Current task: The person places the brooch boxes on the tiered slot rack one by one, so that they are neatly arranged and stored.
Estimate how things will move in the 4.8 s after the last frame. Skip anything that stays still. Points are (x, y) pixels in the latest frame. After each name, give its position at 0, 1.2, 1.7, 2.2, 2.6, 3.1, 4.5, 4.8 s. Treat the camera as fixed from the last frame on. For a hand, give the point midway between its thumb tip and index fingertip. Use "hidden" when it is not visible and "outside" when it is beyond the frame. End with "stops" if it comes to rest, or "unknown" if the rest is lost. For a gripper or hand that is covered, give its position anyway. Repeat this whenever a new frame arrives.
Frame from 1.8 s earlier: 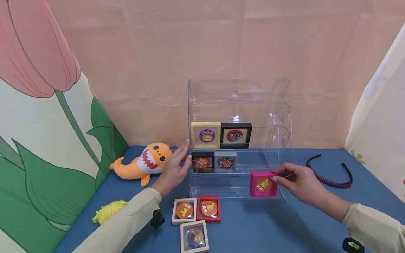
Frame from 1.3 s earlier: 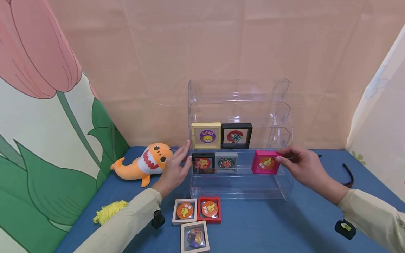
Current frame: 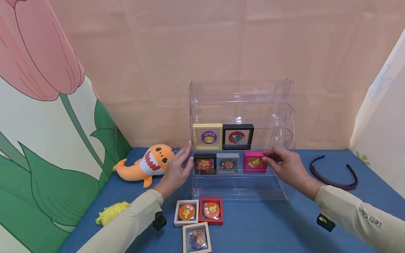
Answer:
red brooch box: (211, 211) (211, 211) (211, 211) (211, 211) (211, 211) (211, 211) (231, 217) (243, 226)
right hand: (261, 158) (257, 160) (256, 160) (257, 160) (254, 165) (224, 207) (233, 216) (244, 219)

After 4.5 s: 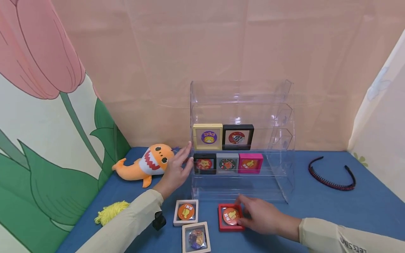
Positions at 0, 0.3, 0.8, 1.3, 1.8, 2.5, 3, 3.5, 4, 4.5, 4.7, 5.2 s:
red brooch box: (231, 217) (242, 226) (245, 228) (246, 230) (258, 215) (274, 173) (279, 155) (276, 150) (277, 150) (275, 157) (274, 160) (272, 163)
right hand: (233, 216) (244, 219) (246, 223) (249, 220) (262, 206) (283, 169) (288, 151) (285, 144) (286, 145) (282, 153) (281, 155) (279, 161)

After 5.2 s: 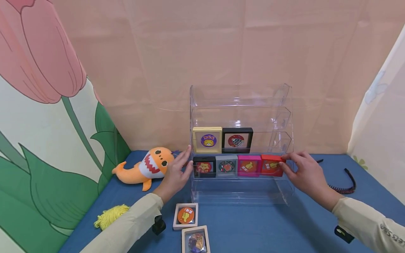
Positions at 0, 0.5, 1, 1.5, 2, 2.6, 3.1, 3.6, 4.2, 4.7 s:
cream box with dark blue brooch: (196, 242) (196, 242) (196, 242) (196, 242) (196, 242) (196, 242) (195, 242) (206, 242) (214, 242) (221, 233)
right hand: (279, 163) (279, 164) (279, 165) (278, 166) (260, 177) (208, 233) (197, 238) (209, 241) (219, 237) (225, 225)

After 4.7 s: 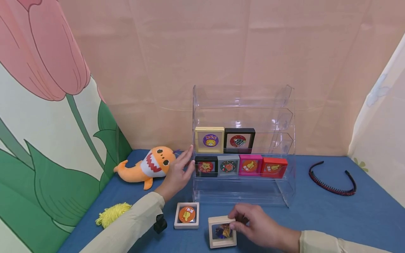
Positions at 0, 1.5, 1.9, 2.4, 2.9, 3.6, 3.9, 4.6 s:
cream box with dark blue brooch: (222, 232) (221, 187) (218, 186) (212, 191) (207, 192) stops
right hand: (227, 224) (226, 188) (222, 187) (216, 191) (212, 191) (210, 191) (210, 191) (193, 217)

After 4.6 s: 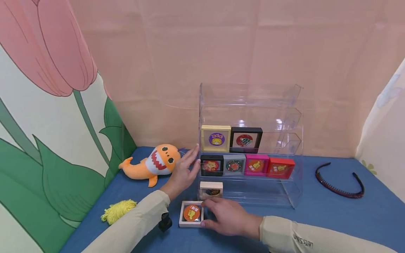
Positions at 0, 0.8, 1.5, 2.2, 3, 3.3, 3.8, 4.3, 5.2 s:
white box with orange brooch: (192, 214) (204, 222) (237, 245) (240, 247) (249, 199) (246, 188) (241, 186) (237, 188) (235, 192)
right hand: (198, 216) (209, 227) (241, 242) (244, 242) (256, 197) (254, 190) (249, 187) (243, 189) (240, 191)

